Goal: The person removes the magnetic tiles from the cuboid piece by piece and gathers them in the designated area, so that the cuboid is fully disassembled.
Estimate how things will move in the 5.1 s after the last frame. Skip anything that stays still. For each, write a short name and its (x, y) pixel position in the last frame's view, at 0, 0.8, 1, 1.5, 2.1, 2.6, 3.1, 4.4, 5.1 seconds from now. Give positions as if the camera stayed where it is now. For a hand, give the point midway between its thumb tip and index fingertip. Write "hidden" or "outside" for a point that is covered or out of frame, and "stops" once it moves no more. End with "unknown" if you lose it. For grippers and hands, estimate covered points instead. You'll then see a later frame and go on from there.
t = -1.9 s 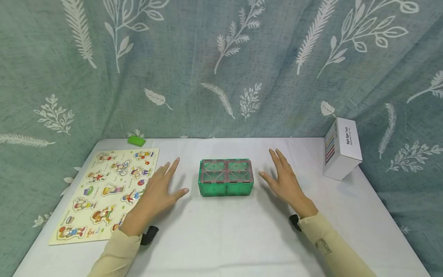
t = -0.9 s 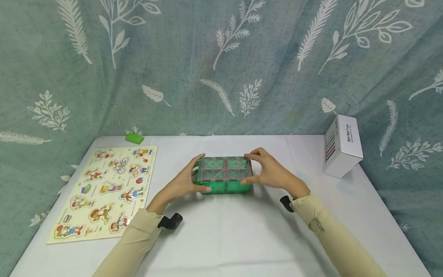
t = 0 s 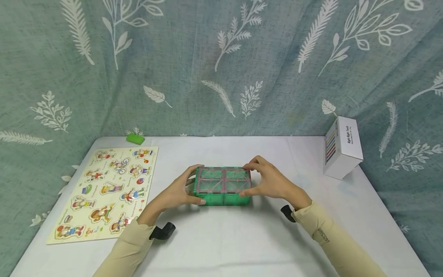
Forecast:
pink square magnetic tile: (237, 180) (237, 180) (235, 179) (235, 178) (237, 173) (238, 163) (239, 162) (237, 160) (238, 153)
right hand: (233, 181) (233, 182) (233, 182) (233, 179) (234, 173) (234, 160) (228, 166) (227, 167) (227, 161)

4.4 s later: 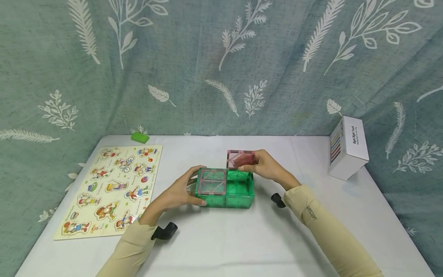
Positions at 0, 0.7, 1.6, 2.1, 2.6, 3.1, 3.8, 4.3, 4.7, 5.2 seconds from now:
pink square magnetic tile: (241, 159) (241, 153) (238, 148) (234, 148) stops
right hand: (230, 166) (230, 161) (230, 150) (230, 149) (230, 150) (232, 152) (232, 151) (233, 156) (228, 161) (228, 178)

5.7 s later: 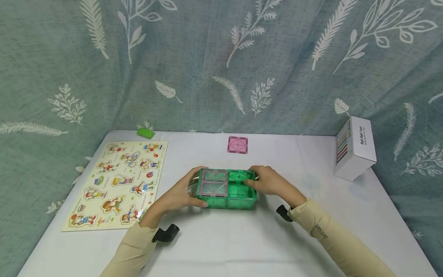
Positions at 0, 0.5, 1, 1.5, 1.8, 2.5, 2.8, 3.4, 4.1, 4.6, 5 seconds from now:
green square magnetic tile: (255, 189) (256, 189) (256, 189) (256, 189) (258, 191) (260, 192) (262, 194) stops
right hand: (238, 177) (240, 177) (241, 176) (242, 178) (242, 181) (245, 182) (246, 184) (245, 186) (246, 187) stops

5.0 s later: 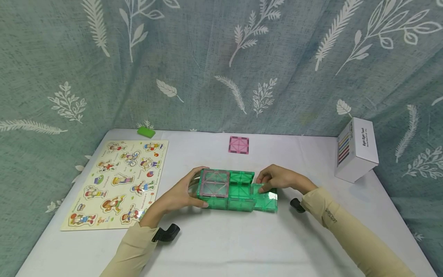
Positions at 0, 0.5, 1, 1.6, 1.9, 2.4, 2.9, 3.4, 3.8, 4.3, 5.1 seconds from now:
green square magnetic tile: (264, 198) (266, 199) (270, 198) (270, 192) (267, 184) (270, 167) (270, 156) (268, 150) (266, 149) stops
right hand: (250, 188) (253, 189) (259, 189) (261, 183) (264, 178) (269, 162) (268, 155) (267, 151) (265, 148) stops

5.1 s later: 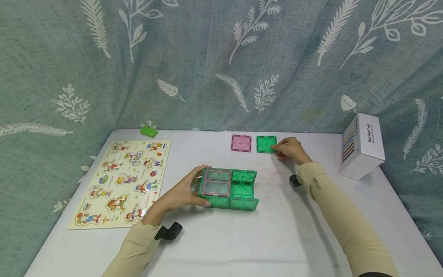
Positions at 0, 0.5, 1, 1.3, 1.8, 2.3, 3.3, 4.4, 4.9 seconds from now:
right hand: (266, 147) (265, 148) (264, 150) (264, 151) (264, 151) (266, 151) (244, 160) (226, 183) (229, 185)

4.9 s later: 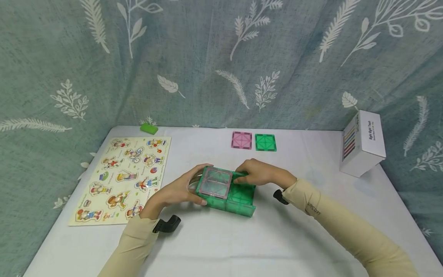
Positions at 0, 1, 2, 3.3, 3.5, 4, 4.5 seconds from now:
green square magnetic tile: (243, 179) (244, 178) (245, 175) (257, 172) (259, 172) (263, 170) (269, 164)
right hand: (229, 183) (228, 181) (231, 176) (248, 172) (249, 172) (254, 169) (260, 163)

